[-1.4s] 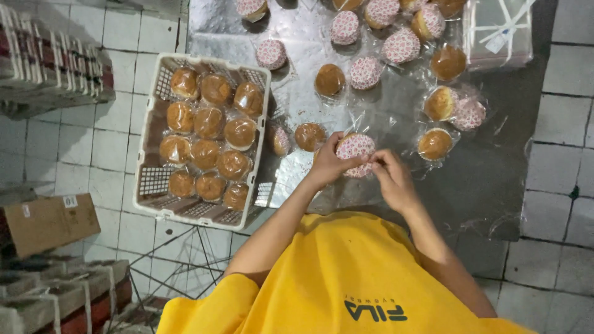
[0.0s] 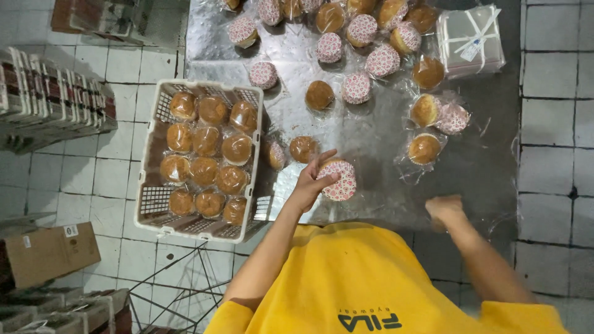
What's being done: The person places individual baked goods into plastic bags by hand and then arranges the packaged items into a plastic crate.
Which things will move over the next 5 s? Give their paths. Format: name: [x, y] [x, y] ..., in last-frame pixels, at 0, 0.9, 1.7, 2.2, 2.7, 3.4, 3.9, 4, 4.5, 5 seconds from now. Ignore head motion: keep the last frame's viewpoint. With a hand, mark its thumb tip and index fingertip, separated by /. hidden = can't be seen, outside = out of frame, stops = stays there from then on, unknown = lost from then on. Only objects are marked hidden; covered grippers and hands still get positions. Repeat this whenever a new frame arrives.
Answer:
bun in floral paper cup and clear bag: [338, 180] [371, 169] [390, 165] [372, 136] [373, 148] [347, 142] stops
bun in floral paper cup and clear bag: [319, 95] [319, 95] [319, 95] [319, 95] [319, 95] [305, 96] [310, 158] [308, 163] [318, 179] [314, 172]
left hand: [337, 173]/[332, 148] [356, 133]/[358, 133] [379, 158]/[376, 155] [352, 140]/[349, 139] [354, 153]/[351, 144] [287, 169]/[271, 144] [310, 161]/[299, 132] [307, 157]/[302, 133] [320, 180]/[319, 146] [311, 167]/[313, 140]
right hand: [416, 210]/[423, 210] [381, 156]/[380, 143] [408, 138]/[412, 141] [396, 134]/[403, 136] [375, 148]/[383, 140] [295, 106]/[311, 87] [317, 172]/[322, 152] [321, 170]/[324, 157] [320, 151]/[323, 149] [420, 139]/[424, 135]

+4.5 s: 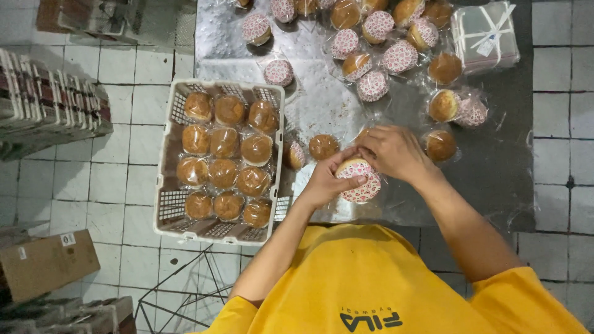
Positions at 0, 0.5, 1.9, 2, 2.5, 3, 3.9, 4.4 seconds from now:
bun in floral paper cup and clear bag: [358, 180] [356, 173] [406, 161] [400, 157] stops
bun in floral paper cup and clear bag: [444, 106] [444, 106] [444, 106] [444, 106] [444, 106] [426, 118] [383, 168] [366, 171]
left hand: [363, 181]/[358, 146] [356, 168]/[353, 140] [385, 136]/[385, 138] [379, 154]/[378, 156] [365, 174]/[358, 178] [385, 172]/[381, 164] [368, 171]/[379, 146] [363, 192]/[349, 157]
right hand: [360, 151]/[364, 149] [461, 137]/[464, 134] [427, 138]/[436, 141] [417, 156]/[425, 158] [442, 121]/[471, 107] [422, 125]/[427, 110] [391, 174]/[399, 158] [370, 197]/[373, 160]

